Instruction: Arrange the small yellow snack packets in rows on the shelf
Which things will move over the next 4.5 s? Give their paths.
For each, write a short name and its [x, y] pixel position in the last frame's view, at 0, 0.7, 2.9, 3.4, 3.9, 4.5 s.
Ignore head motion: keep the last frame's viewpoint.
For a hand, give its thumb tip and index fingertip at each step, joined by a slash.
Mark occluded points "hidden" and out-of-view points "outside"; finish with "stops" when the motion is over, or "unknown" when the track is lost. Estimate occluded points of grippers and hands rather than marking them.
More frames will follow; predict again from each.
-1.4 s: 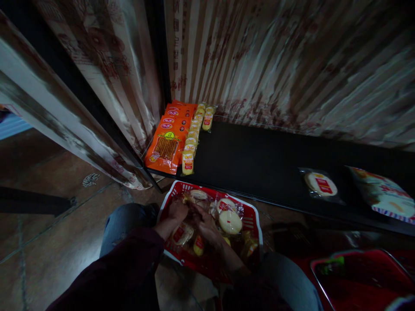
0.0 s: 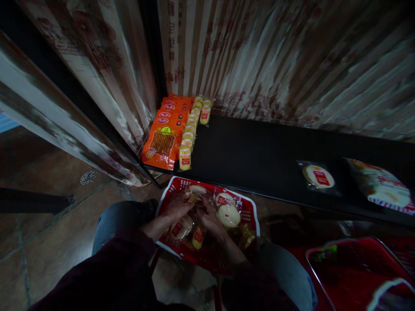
small yellow snack packet: [193, 198] [197, 200] [201, 203] [206, 205] [213, 194] [218, 188]
right hand: [195, 208]/[194, 195] [201, 203]/[201, 196] [201, 214]/[204, 200] [207, 217]/[210, 204] [213, 211]/[218, 197] [218, 205]/[221, 196]

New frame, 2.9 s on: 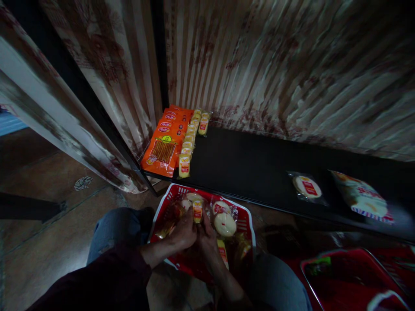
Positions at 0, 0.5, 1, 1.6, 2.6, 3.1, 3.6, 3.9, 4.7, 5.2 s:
small yellow snack packet: [198, 211] [203, 213] [210, 202] [215, 196] [208, 199] [207, 199] [209, 199] [213, 200] [213, 199] [216, 183]
left hand: [195, 227]/[194, 208] [198, 229]/[198, 206] [202, 217]/[204, 198] [206, 211]/[209, 198] [207, 210]/[209, 207] [202, 205]/[208, 205] [202, 206]/[209, 203] [205, 209]/[210, 197] [208, 213]/[206, 199] [208, 197]/[208, 191]
right hand: [198, 222]/[201, 208] [204, 225]/[207, 212] [210, 218]/[215, 204] [215, 213]/[217, 203] [212, 223]/[209, 210] [213, 222]/[210, 210] [215, 221]/[213, 209] [215, 221]/[216, 207] [216, 215]/[219, 203] [216, 198]/[218, 189]

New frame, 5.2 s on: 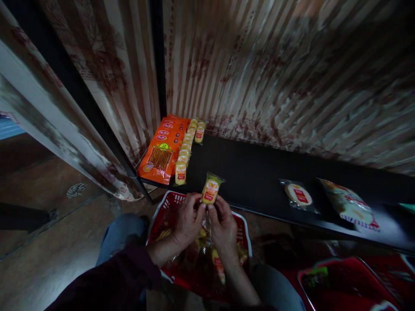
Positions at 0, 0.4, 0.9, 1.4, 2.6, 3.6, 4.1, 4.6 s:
small yellow snack packet: [211, 190] [212, 175] [209, 160] [204, 151] [197, 141] stops
left hand: [203, 205]/[203, 198] [204, 192]/[207, 181] [206, 180]/[205, 167] [206, 166]/[205, 158] [203, 154]/[204, 149] stops
right hand: [211, 205]/[213, 197] [212, 188]/[213, 182] [208, 171]/[211, 168] [206, 159]/[208, 159] [203, 151]/[202, 151] [203, 150]/[202, 149] stops

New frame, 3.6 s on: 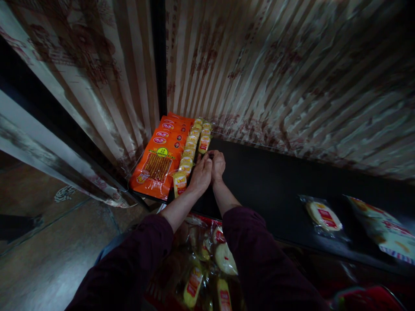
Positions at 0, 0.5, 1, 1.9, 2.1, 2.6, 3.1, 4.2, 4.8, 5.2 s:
left hand: [209, 160]/[209, 154] [209, 156]/[210, 151] [210, 158]/[210, 153] [181, 186]/[171, 168] [183, 183]/[173, 164] [182, 179]/[175, 161] [186, 179]/[176, 161] [188, 178]/[178, 160] [212, 225]/[225, 208] [198, 259]/[203, 256]
right hand: [208, 156]/[207, 155] [208, 156]/[206, 153] [209, 158]/[208, 152] [204, 169]/[198, 165] [203, 169]/[195, 162] [199, 163]/[191, 156] [204, 155]/[199, 149] [207, 148]/[199, 141] [210, 187]/[206, 183] [207, 259]/[198, 253]

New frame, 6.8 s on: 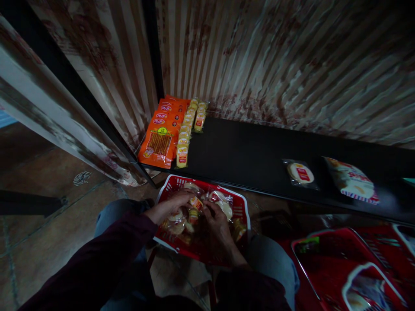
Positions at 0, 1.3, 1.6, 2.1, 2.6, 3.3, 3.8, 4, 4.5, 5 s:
small yellow snack packet: [196, 203] [201, 201] [201, 202] [201, 204] [206, 198] [201, 197] [200, 197] [199, 195] [199, 198] [200, 201]
left hand: [196, 195]/[199, 195] [199, 191]/[201, 191] [199, 190]/[201, 189] [202, 187]/[201, 188] [202, 204]/[202, 201] [205, 203]/[204, 196] [205, 203]/[205, 198] [202, 201]/[202, 195] [200, 199]/[200, 195] [198, 199]/[202, 196]
right hand: [205, 206]/[203, 201] [203, 206]/[203, 195] [203, 206]/[204, 194] [205, 207]/[206, 193] [208, 204]/[211, 195] [205, 210]/[206, 196] [208, 209]/[203, 199] [207, 208]/[202, 201] [208, 207]/[205, 201] [207, 210]/[203, 204]

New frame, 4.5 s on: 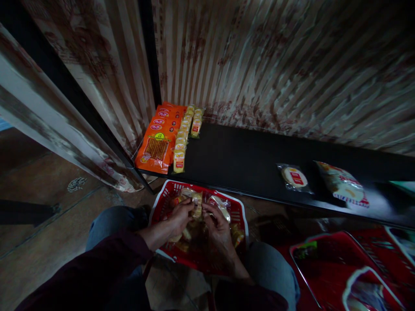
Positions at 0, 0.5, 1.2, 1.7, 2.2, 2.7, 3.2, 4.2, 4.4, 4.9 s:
small yellow snack packet: [196, 204] [197, 207] [204, 207] [204, 207] [204, 206] [210, 204] [212, 194] [213, 167] [213, 162] [211, 158]
left hand: [197, 205]/[198, 201] [196, 205]/[199, 202] [200, 211]/[200, 207] [201, 212]/[198, 208] [203, 211]/[202, 212] [202, 212]/[208, 211] [204, 205]/[213, 198] [204, 184]/[213, 170] [205, 182]/[213, 167] [205, 179]/[213, 167]
right hand: [205, 213]/[202, 207] [204, 216]/[200, 210] [204, 214]/[207, 204] [205, 214]/[205, 205] [203, 216]/[205, 203] [208, 215]/[210, 202] [212, 205]/[213, 193] [212, 177]/[212, 168] [212, 172]/[211, 164] [210, 170]/[209, 161]

